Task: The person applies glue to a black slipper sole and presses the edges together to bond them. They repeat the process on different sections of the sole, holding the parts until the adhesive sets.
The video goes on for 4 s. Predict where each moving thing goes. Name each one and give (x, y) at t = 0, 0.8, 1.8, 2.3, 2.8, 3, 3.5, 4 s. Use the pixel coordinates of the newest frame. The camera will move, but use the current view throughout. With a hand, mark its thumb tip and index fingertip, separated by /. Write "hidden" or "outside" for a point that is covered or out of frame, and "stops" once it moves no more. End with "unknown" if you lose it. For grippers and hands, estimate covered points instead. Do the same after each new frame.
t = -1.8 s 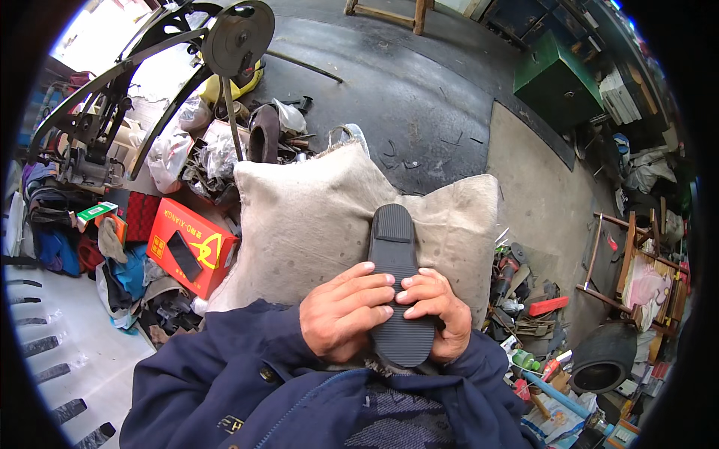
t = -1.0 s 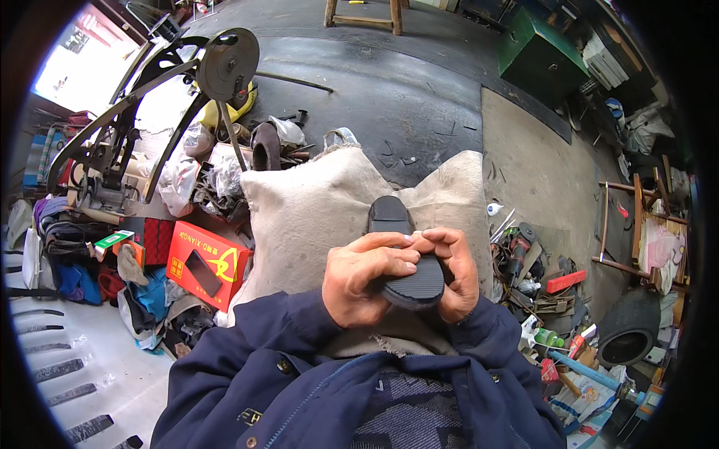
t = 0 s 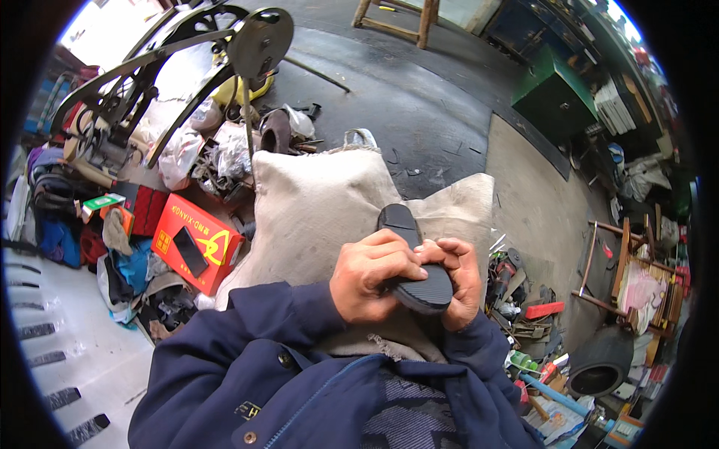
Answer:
black slipper with ribbed sole: (413, 263) (417, 263) (403, 268) (386, 269) (400, 269) (395, 274) (424, 271) (419, 274)
small white glue bottle: (487, 231) (487, 231) (487, 231) (487, 231) (492, 231) (517, 225) (539, 281) (498, 301)
left hand: (403, 290)/(420, 274) (416, 303)/(427, 257) (394, 311)/(385, 270) (368, 302)/(364, 282) (381, 285)/(375, 269) (386, 304)/(377, 276) (416, 303)/(435, 273) (424, 309)/(437, 278)
right hand: (424, 281)/(439, 243) (445, 285)/(448, 277) (446, 270)/(447, 269) (468, 239)/(483, 240) (477, 236)/(481, 237) (498, 234)/(499, 232) (495, 307)/(501, 273) (481, 308)/(483, 290)

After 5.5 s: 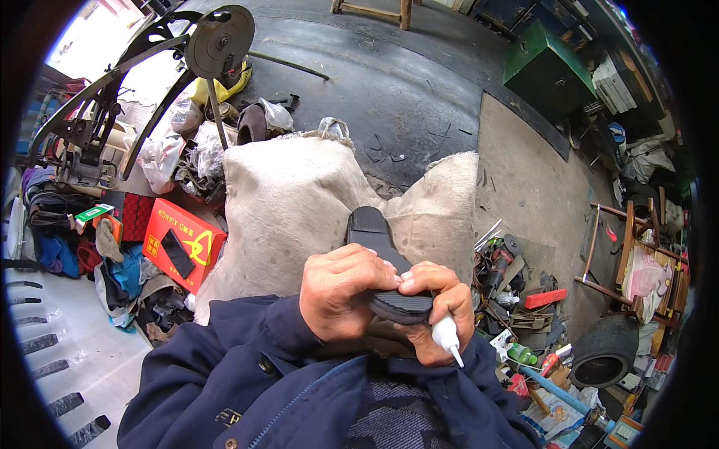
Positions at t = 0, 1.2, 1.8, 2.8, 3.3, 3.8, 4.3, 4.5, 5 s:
black slipper with ribbed sole: (388, 267) (384, 260) (384, 270) (375, 304) (369, 270) (375, 270) (366, 236) (311, 274) (242, 286)
small white glue bottle: (446, 333) (429, 340) (489, 400) (536, 353) (539, 223) (543, 222) (596, 234) (548, 262) (408, 252)
left hand: (393, 302)/(391, 284) (377, 279)/(380, 270) (380, 282)/(378, 273) (376, 307)/(370, 282) (381, 281)/(377, 235) (379, 289)/(377, 234) (393, 196)/(392, 164) (356, 246)/(359, 216) (267, 290)/(268, 256)
right hand: (390, 324)/(432, 313) (389, 294)/(436, 290) (429, 322)/(457, 296) (408, 296)/(445, 294) (402, 245)/(430, 247) (405, 264)/(432, 248) (444, 221)/(454, 220) (438, 271)/(438, 237) (361, 293)/(357, 253)

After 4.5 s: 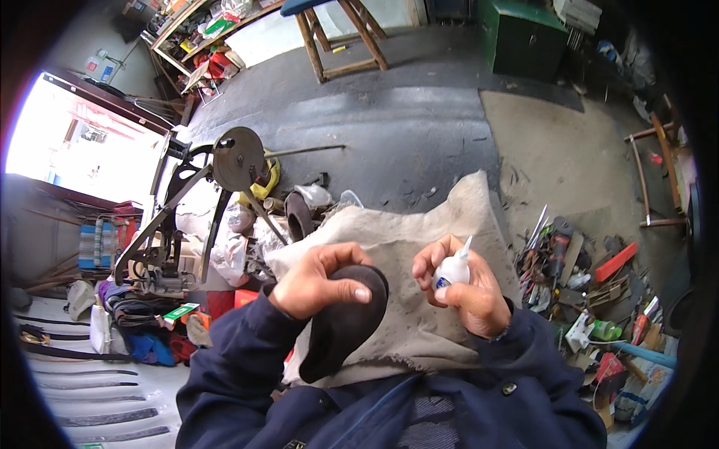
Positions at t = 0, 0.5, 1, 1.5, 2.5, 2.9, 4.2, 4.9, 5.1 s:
black slipper with ribbed sole: (343, 320) (306, 340) (309, 345) (310, 341) (308, 339) (306, 338) (320, 329) stops
small white glue bottle: (453, 272) (397, 307) (374, 329) (364, 325) (370, 317) (370, 316) (359, 322) (360, 312) (360, 313)
left hand: (368, 293)/(370, 269) (325, 339)/(322, 315) (328, 356)/(323, 320) (327, 355)/(325, 316) (325, 354)/(330, 319) (321, 352)/(327, 331) (335, 327)/(328, 314) stops
right hand: (441, 293)/(433, 265) (389, 325)/(382, 296) (365, 343)/(366, 319) (353, 340)/(357, 314) (360, 330)/(361, 303) (347, 334)/(344, 319) (340, 336)/(345, 319) (335, 331)/(339, 314) (336, 330)/(339, 314)

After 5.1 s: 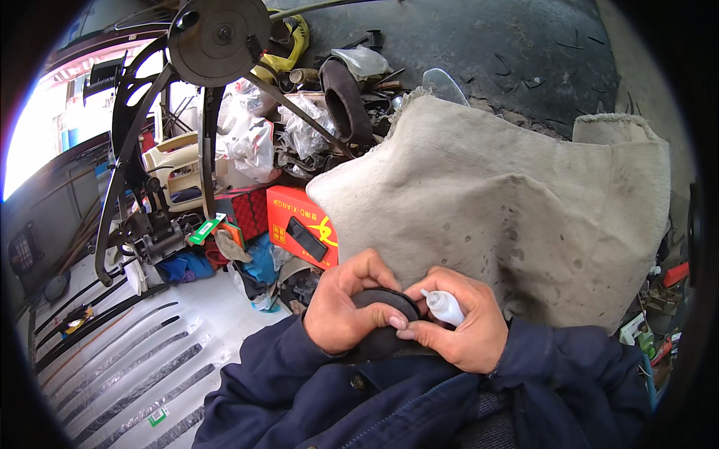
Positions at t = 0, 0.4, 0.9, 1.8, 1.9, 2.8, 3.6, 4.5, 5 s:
black slipper with ribbed sole: (382, 324) (383, 323) (377, 335) (373, 330) (370, 332) (372, 341) (366, 324) (403, 398) (385, 373)
small white glue bottle: (444, 306) (439, 304) (424, 315) (429, 306) (430, 307) (423, 314) (616, 170) hidden hidden
left hand: (403, 317)/(390, 291) (405, 311)/(392, 288) (395, 320)/(378, 297) (385, 309)/(370, 278) (380, 309)/(367, 277) (366, 297)/(354, 268) (359, 306)/(344, 272) (422, 418)/(425, 389) (405, 392)/(397, 354)
right hand: (403, 331)/(411, 305) (401, 323)/(418, 303) (398, 330)/(407, 310) (387, 331)/(410, 301) (386, 333)/(408, 304) (390, 322)/(409, 299) (616, 166)/(623, 166) (502, 279)/(436, 268) (382, 283)/(347, 309)

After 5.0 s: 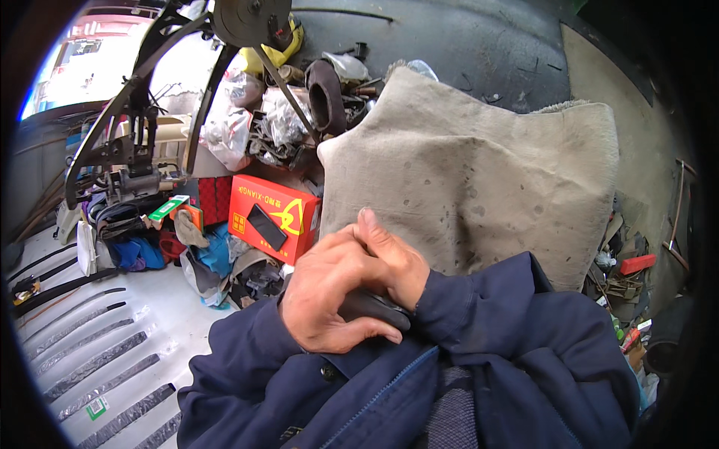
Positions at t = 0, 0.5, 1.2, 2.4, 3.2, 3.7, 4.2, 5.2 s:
black slipper with ribbed sole: (371, 311) (380, 287) (385, 287) (405, 276) (361, 199) (365, 184) (376, 189) (386, 252)
left hand: (392, 335)/(386, 278) (402, 317)/(383, 276) (413, 324)/(387, 274) (435, 294)/(412, 229) (531, 334)/(491, 263) (526, 302)/(473, 256) (537, 272)/(480, 249) (446, 207)/(445, 187)
right hand: (370, 206)/(326, 251) (390, 198)/(338, 228) (402, 195)/(340, 217) (413, 187)/(351, 202) (478, 247)/(416, 220) (518, 276)/(453, 240) (538, 287)/(469, 241) (447, 163)/(400, 155)

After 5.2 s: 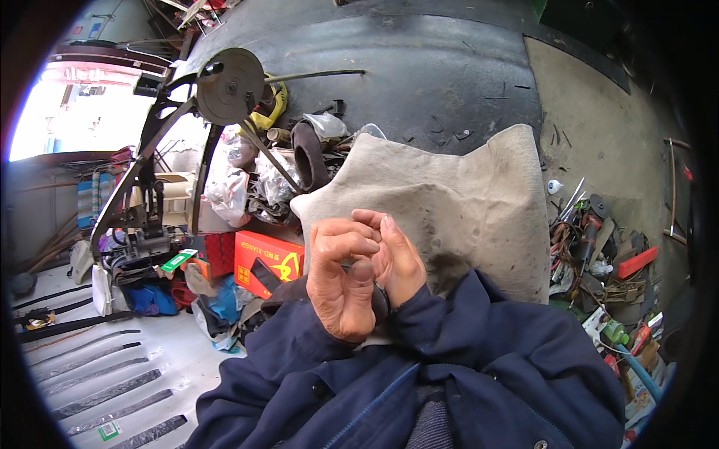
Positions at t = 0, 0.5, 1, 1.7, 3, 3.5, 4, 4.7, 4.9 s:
black slipper with ribbed sole: (337, 299) (344, 312) (307, 305) (324, 271) (369, 264) (374, 241) (378, 239) (376, 243) (373, 244)
left hand: (370, 263)/(372, 246) (374, 322)/(362, 283) (314, 307)/(305, 281) (329, 268)/(320, 254) (364, 210)/(376, 200) (372, 201)/(379, 200) (374, 203)/(379, 198) (365, 195)/(373, 195) (358, 189)/(370, 194)
right hand: (391, 219)/(356, 216) (380, 222)/(346, 220) (320, 318)/(321, 289) (332, 277)/(341, 262) (373, 231)/(387, 220) (375, 222)/(390, 218) (385, 217)/(403, 206) (374, 218)/(396, 202) (370, 219)/(393, 207)

